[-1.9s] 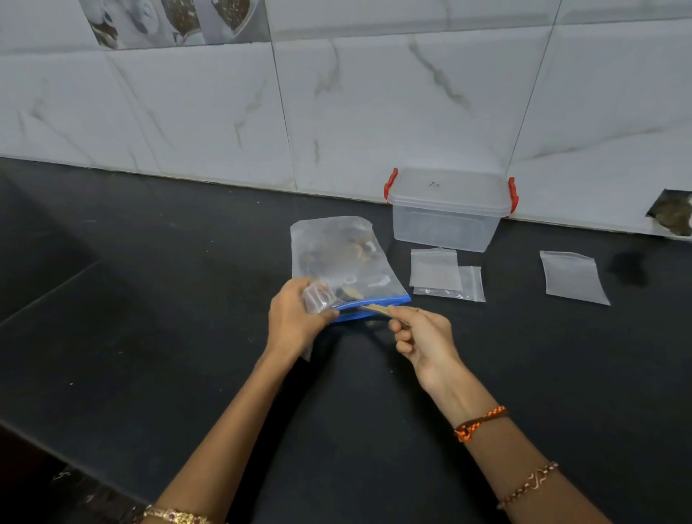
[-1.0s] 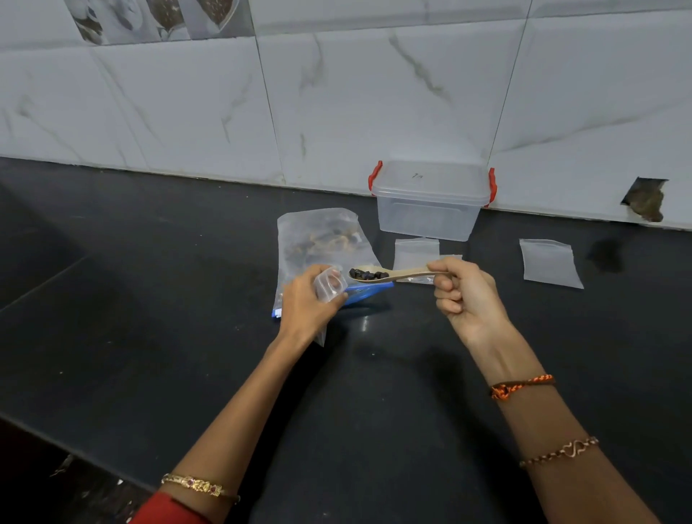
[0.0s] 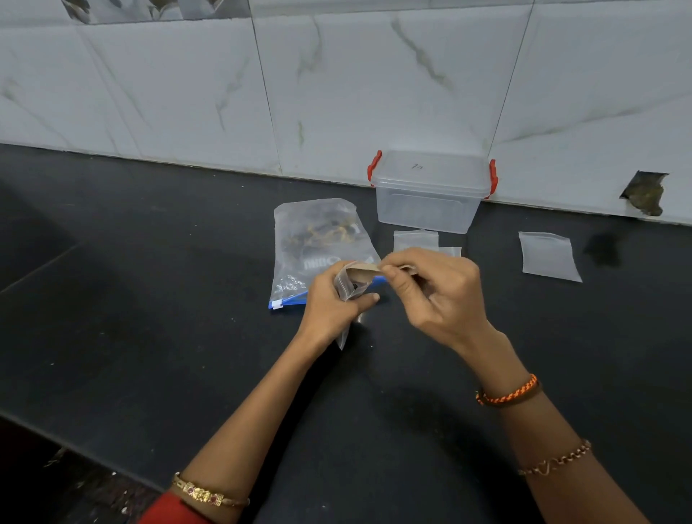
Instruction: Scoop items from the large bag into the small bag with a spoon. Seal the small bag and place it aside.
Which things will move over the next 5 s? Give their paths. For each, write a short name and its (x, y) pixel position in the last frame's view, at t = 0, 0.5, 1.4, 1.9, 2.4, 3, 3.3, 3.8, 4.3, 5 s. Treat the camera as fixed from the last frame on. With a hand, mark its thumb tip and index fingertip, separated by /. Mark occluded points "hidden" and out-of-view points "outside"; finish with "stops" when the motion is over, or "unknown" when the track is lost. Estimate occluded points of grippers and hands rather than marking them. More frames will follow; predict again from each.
wooden spoon: (374, 271) (437, 291) hidden hidden hidden hidden hidden hidden hidden (437, 308)
small clear zip bag: (349, 294) (360, 291) (411, 295) (427, 308) (430, 322) (425, 334) (433, 331) (433, 329) (420, 327) (299, 344)
left hand: (380, 295)/(369, 273) (389, 288)/(374, 255) (386, 238)/(419, 244) (412, 278)/(414, 280) (413, 276)/(417, 278) (423, 302)/(421, 283) (426, 296)/(430, 293) (421, 294)/(425, 296) (415, 293)/(422, 298) (304, 295)/(287, 315)
right hand: (386, 258)/(379, 263) (475, 289)/(464, 290) (406, 311)/(419, 290) (441, 299)/(439, 297) (440, 287)/(434, 286) (432, 300)/(424, 299) (439, 295)/(436, 294) (447, 296)/(443, 304) (449, 297)/(444, 305) (310, 298)/(307, 310)

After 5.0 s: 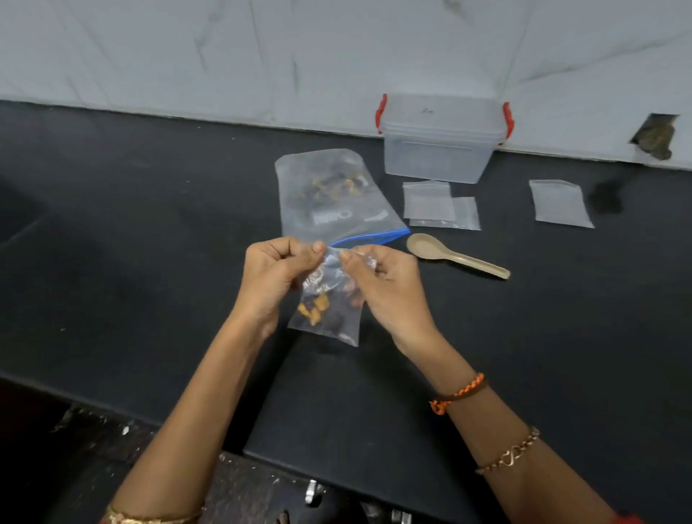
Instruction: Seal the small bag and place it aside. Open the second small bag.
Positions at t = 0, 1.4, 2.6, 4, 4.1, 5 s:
small clear zip bag: (329, 297) (172, 285) stops
small clear zip bag: (428, 200) (428, 200) (439, 194) (501, 218) (475, 237) (445, 239)
left hand: (335, 246)/(319, 267) (249, 210)/(254, 212) (436, 202)/(433, 194) (474, 200)/(488, 208) (450, 215)/(465, 220) (447, 259)/(441, 220)
right hand: (340, 249)/(338, 262) (304, 206)/(299, 216) (436, 207)/(450, 201) (515, 207)/(499, 206) (490, 217)/(477, 215) (444, 238)/(452, 247)

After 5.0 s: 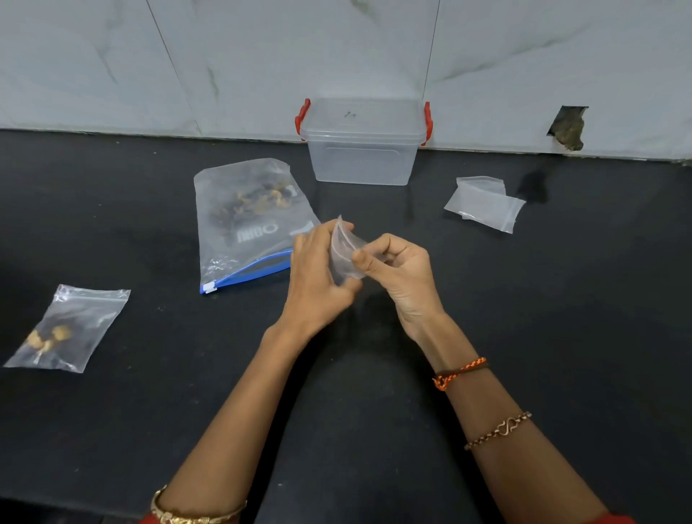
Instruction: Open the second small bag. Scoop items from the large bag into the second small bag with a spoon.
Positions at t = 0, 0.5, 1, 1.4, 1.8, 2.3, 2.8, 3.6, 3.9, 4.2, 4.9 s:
wooden spoon: (392, 274) (392, 274) (392, 274) (392, 274) (392, 274) (392, 274) hidden hidden hidden hidden (379, 259)
small clear zip bag: (348, 254) (353, 271) (360, 272) (359, 269) (363, 259) (356, 253) (353, 257) (348, 260) (352, 262) (358, 274) (260, 260)
left hand: (362, 271)/(354, 230) (364, 290)/(366, 244) (366, 303)/(383, 280) (390, 307)/(393, 258) (389, 309)/(387, 246) (358, 311)/(385, 234) (343, 303)/(376, 241) (353, 289)/(362, 225) (366, 298)/(372, 223) (371, 312)/(375, 239) (250, 267)/(252, 244)
right hand: (349, 252)/(360, 260) (363, 262)/(349, 251) (366, 269)/(354, 260) (350, 277)/(346, 258) (355, 273)/(348, 242) (362, 250)/(360, 235) (358, 266)/(354, 249) (350, 271)/(341, 258) (354, 275)/(336, 252) (358, 294)/(339, 263) (394, 274)/(399, 278)

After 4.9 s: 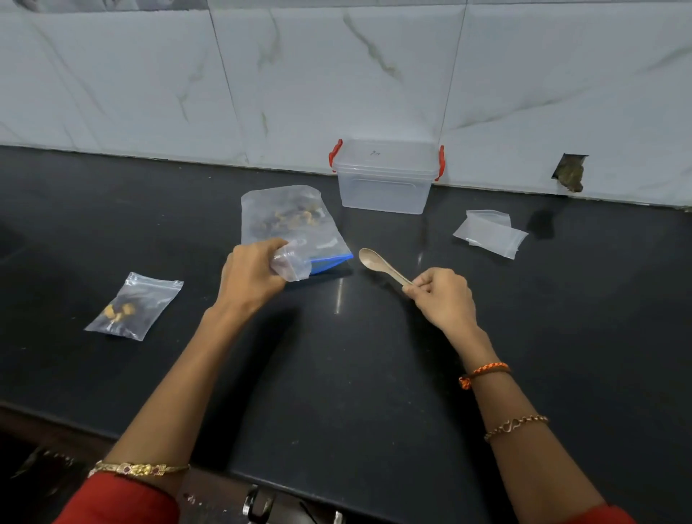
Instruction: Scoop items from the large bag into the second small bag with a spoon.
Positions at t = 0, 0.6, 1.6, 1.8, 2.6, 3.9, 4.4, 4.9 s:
wooden spoon: (391, 271) (347, 283) (312, 231) (308, 229) (310, 244) (366, 252) (380, 248) (381, 232)
small clear zip bag: (292, 261) (282, 261) (251, 238) (245, 233) (240, 227) (287, 255) (298, 258) (322, 261)
left hand: (283, 268)/(286, 250) (265, 267)/(271, 238) (272, 240)/(266, 233) (264, 228)/(257, 229) (257, 220)/(247, 223) (300, 263)/(292, 243) (316, 265)/(303, 236) (343, 276)/(329, 237)
right hand: (403, 285)/(408, 289) (359, 294)/(366, 299) (321, 245)/(323, 258) (318, 248)/(320, 259) (326, 258)/(324, 258) (400, 243)/(390, 244) (418, 236)/(407, 237) (423, 217)/(413, 218)

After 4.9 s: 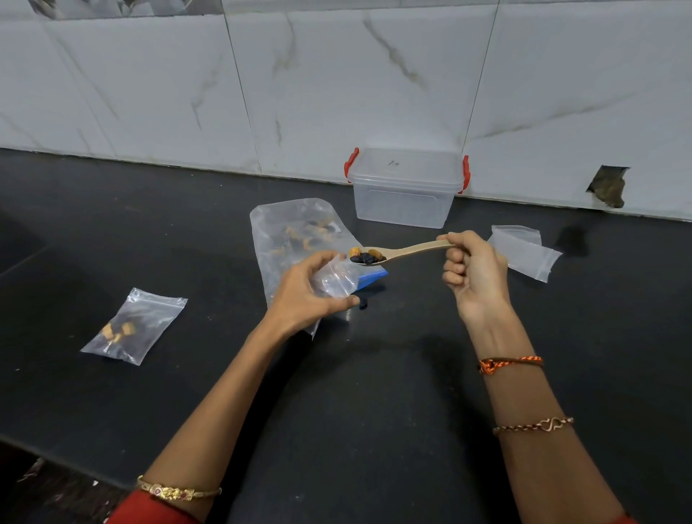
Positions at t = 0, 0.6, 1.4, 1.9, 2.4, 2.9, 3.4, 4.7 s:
wooden spoon: (400, 253) (358, 264) (393, 267) (362, 265) (380, 244) (322, 291) (329, 271) (323, 288)
small clear zip bag: (334, 281) (357, 288) (308, 288) (291, 263) (285, 262) (265, 260) (260, 264) (272, 278)
left hand: (357, 299)/(342, 255) (384, 307)/(376, 277) (316, 295)/(311, 263) (309, 268)/(302, 244) (304, 268)/(300, 244) (293, 255)/(282, 238) (292, 261)/(278, 242) (285, 283)/(277, 266)
right hand: (447, 236)/(436, 237) (361, 244)/(349, 255) (436, 252)/(424, 254) (389, 267)/(385, 269) (422, 241)/(424, 247) (325, 302)/(331, 307) (340, 283)/(338, 286) (329, 292)/(330, 296)

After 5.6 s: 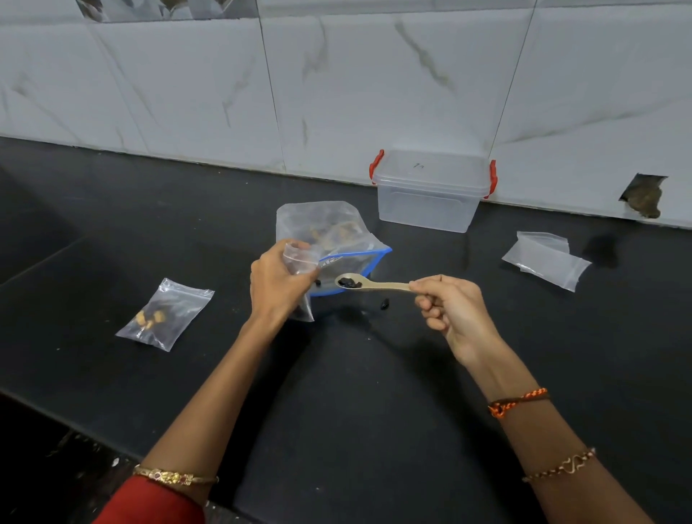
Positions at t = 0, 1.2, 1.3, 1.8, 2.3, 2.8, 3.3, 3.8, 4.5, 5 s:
large zip bag with blue seal: (330, 240) (325, 247) (325, 247) (325, 247) (325, 247) (330, 236) (328, 231) (318, 223) (320, 241) (325, 244)
wooden spoon: (384, 285) (377, 289) (376, 291) (383, 271) (414, 264) (373, 264) (371, 269) (354, 246) (318, 267) (329, 272)
small clear zip bag: (302, 265) (356, 295) (353, 294) (342, 294) (335, 291) (311, 269) (312, 264) (311, 261) (274, 251) (271, 250)
left hand: (321, 265)/(312, 251) (365, 315)/(385, 275) (361, 314)/(382, 275) (368, 309)/(371, 271) (327, 292)/(331, 260) (325, 278)/(324, 258) (335, 271)/(328, 248) (332, 260)/(326, 242) (289, 253)/(281, 250) (288, 250)/(280, 245)
right hand: (409, 289)/(410, 292) (380, 280)/(380, 285) (386, 283)/(387, 284) (416, 259)/(411, 261) (454, 247)/(458, 253) (412, 261)/(408, 271) (394, 261)/(394, 268) (359, 277)/(363, 272) (325, 278)/(331, 296) (342, 275)/(343, 287)

